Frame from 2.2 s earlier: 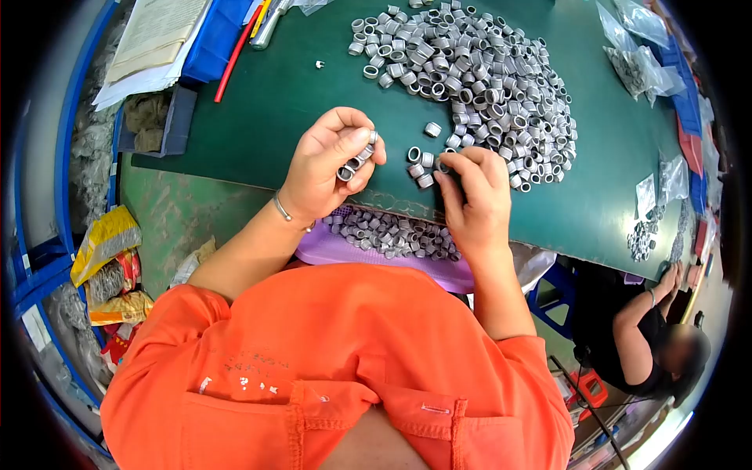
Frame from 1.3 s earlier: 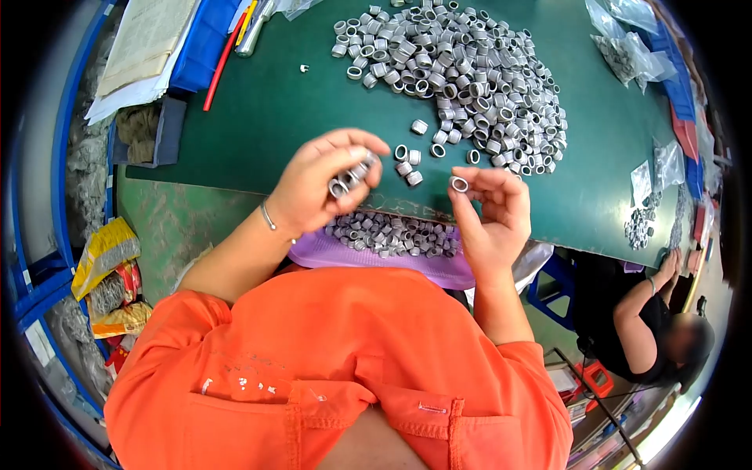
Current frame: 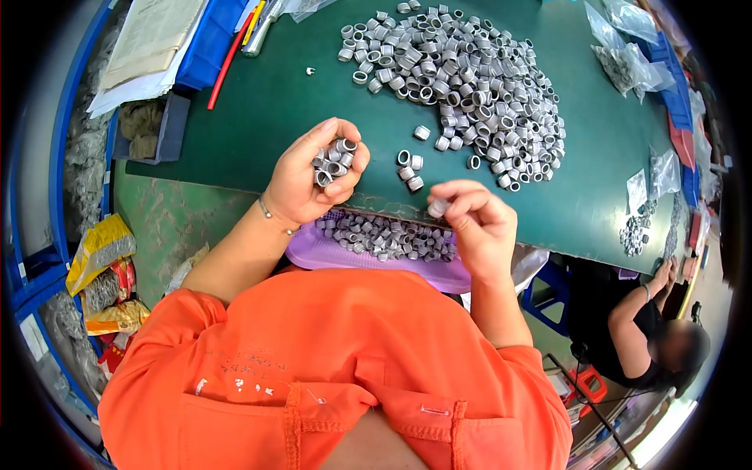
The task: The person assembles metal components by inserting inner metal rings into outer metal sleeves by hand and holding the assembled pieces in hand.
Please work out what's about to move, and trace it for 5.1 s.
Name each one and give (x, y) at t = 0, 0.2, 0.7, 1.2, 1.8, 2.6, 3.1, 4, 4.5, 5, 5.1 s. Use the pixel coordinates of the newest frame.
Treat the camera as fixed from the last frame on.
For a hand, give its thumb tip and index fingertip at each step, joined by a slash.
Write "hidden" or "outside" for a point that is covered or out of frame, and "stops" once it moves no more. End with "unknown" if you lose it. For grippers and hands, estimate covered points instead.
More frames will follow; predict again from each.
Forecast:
oval metal ring: (474, 162) (474, 162) (457, 181) hidden hidden hidden hidden hidden hidden hidden hidden
oval metal ring: (417, 162) (417, 162) (417, 162) (417, 161) (434, 177) (450, 167) hidden hidden hidden hidden hidden
oval metal ring: (415, 183) (415, 183) (415, 183) (415, 183) (415, 183) (415, 183) (407, 188) (430, 197) hidden hidden hidden
oval metal ring: (407, 173) (407, 173) (407, 173) (407, 173) (407, 173) (407, 173) (407, 173) (407, 173) (412, 174) (433, 190) (420, 219)
right hand: (450, 207)/(450, 207) (468, 184)/(474, 174) (453, 189)/(484, 171) (434, 180)/(429, 175) (434, 188)/(449, 146) (456, 177)/(454, 151) (423, 198)/(423, 182) (441, 198)/(427, 187) (412, 185)/(429, 166) (444, 194)/(453, 171) (432, 206)/(428, 195)

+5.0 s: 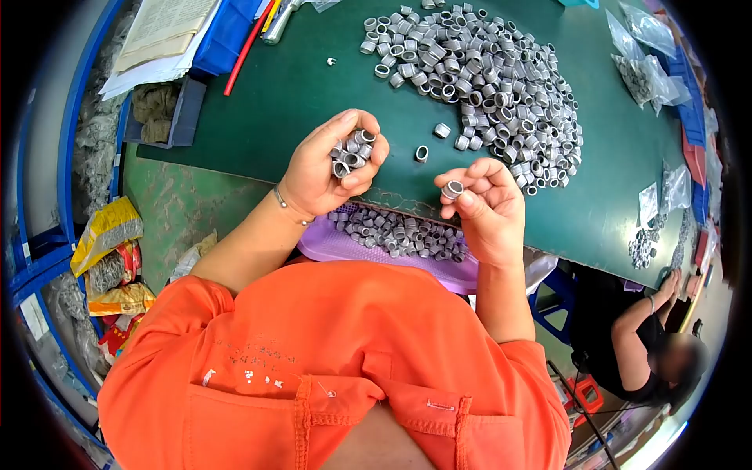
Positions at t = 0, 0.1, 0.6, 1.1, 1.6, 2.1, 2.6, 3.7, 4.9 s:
handful of metal rings: (352, 154) (352, 153) (352, 154) (351, 155) (351, 154) (352, 156) (352, 157) (343, 158) outside
oval metal ring: (452, 189) (437, 218) hidden hidden hidden hidden hidden hidden hidden
oval metal ring: (422, 153) (422, 153) (434, 165) (451, 176) (453, 181) hidden hidden hidden hidden
oval metal ring: (442, 130) (442, 130) (442, 130) (442, 130) (442, 130) (442, 130) (449, 165) hidden hidden
right hand: (462, 194)/(473, 171) (450, 206)/(446, 194) (435, 170)/(435, 152) (448, 184)/(451, 167) (450, 191)/(455, 175) (446, 187)/(440, 170) (446, 175)/(450, 145) (362, 67)/(363, 37) (436, 156)/(442, 143)

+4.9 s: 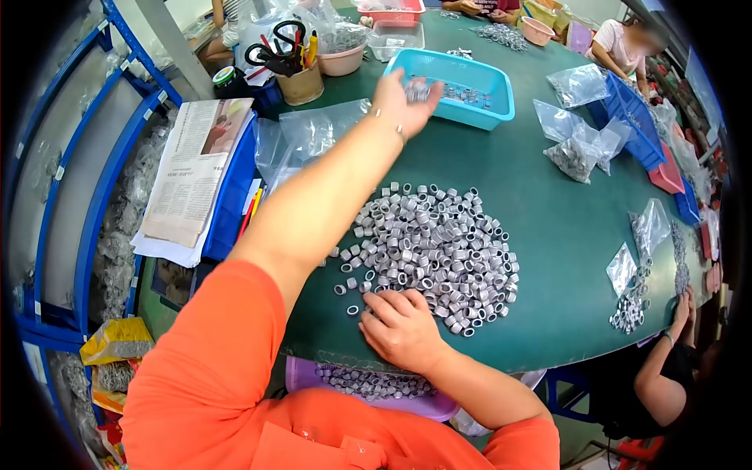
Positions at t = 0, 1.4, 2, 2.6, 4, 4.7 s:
left hand: (400, 76)/(417, 74) (376, 347)/(376, 334) (388, 362)/(387, 351) (378, 360)/(374, 354) (359, 352)/(361, 344) (353, 359)/(352, 350)
right hand: (369, 328)/(371, 319) (405, 346)/(403, 338) (413, 356)/(410, 345) (409, 350)/(410, 343) (382, 344)/(376, 340) (373, 359)/(362, 355)

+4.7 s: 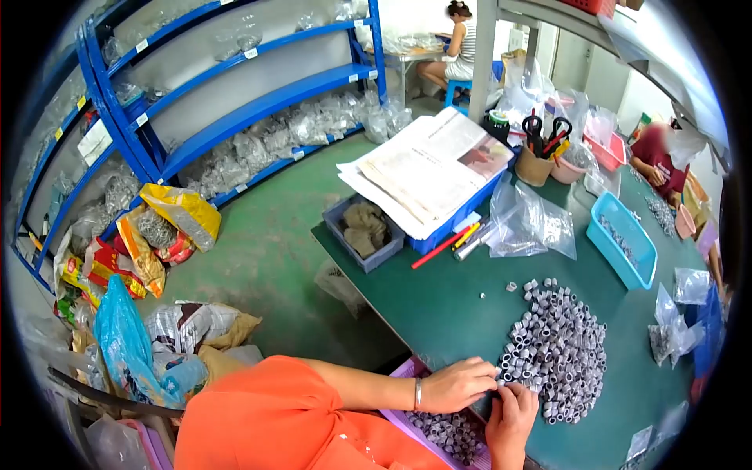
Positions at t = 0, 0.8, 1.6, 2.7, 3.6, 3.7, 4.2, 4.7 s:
oval metal ring: hidden (486, 387) (499, 394) (480, 414) (496, 403) (497, 403) (499, 400) (482, 413)
oval metal ring: hidden (502, 401) (503, 408) (495, 420) hidden hidden hidden hidden
oval metal ring: hidden (520, 396) (520, 396) (520, 396) (509, 409) (509, 410) (508, 409) (496, 418)
left hand: (482, 393)/(492, 386) (481, 392)/(494, 378) (492, 392)/(504, 385) (477, 410)/(487, 410) (492, 399)/(501, 397) (492, 399)/(501, 397) (494, 391)/(500, 392) (480, 406)/(489, 408)
right hand: (503, 400)/(502, 392) (499, 408)/(507, 397) (503, 413)/(511, 396) (499, 423)/(497, 415) (510, 413)/(513, 402) (511, 413)/(512, 403) (511, 413)/(510, 403) (503, 421)/(504, 417)

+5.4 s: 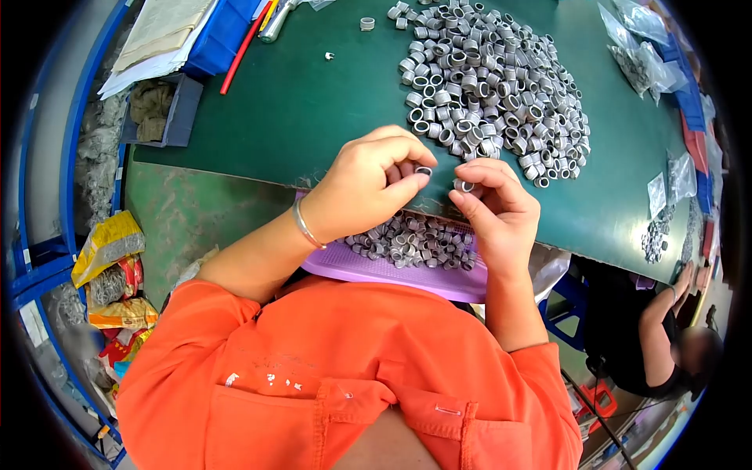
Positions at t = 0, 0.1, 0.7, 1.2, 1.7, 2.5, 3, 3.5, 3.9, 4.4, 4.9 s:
oval metal ring: (423, 173) (431, 180) (428, 185) (435, 193) (429, 192) (412, 145) (406, 145) stops
oval metal ring: (463, 184) (466, 183) (456, 192) (455, 198) (444, 215) hidden hidden hidden hidden hidden hidden
oval metal ring: hidden hidden hidden hidden hidden hidden hidden hidden (485, 157) (488, 187) hidden
left hand: (421, 177)/(429, 163) (421, 181)/(431, 170) (411, 174)/(426, 170) (414, 181)/(426, 176) (411, 183)/(423, 173) (405, 150)/(415, 134) (400, 147)/(410, 130) stops
right hand: (454, 195)/(465, 168) (457, 197)/(467, 171) (461, 202)/(458, 178) (455, 206)/(456, 182) (463, 223)/(455, 215) (460, 190)/(482, 158) (473, 198)/(477, 162) (475, 204)/(469, 184) (484, 168)/(491, 144) (489, 198)/(492, 176) (470, 172)/(475, 164)

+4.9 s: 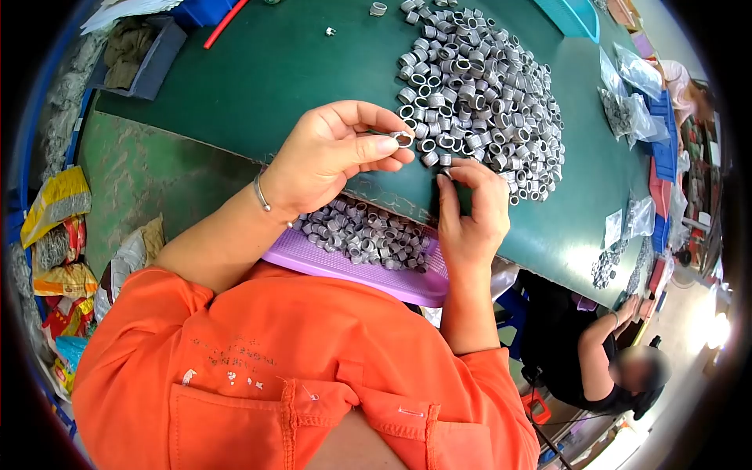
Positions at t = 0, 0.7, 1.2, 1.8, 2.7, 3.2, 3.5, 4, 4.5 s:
oval metal ring: (402, 139) (402, 139) (403, 139) (403, 142) (377, 117) stops
oval metal ring: (447, 172) (457, 202) (458, 211) (453, 206) hidden hidden hidden hidden hidden
oval metal ring: hidden hidden hidden hidden (465, 182) (425, 216) hidden hidden hidden
oval metal ring: hidden hidden hidden hidden hidden hidden (446, 146) (464, 178) (427, 215)
right hand: (450, 179)/(459, 173) (449, 210)/(459, 193) (459, 219)/(462, 199) (456, 216)/(469, 199) (465, 189)/(472, 176) (446, 212)/(451, 200) (445, 155)/(458, 138) (454, 189)/(486, 161) (445, 215)/(446, 198)

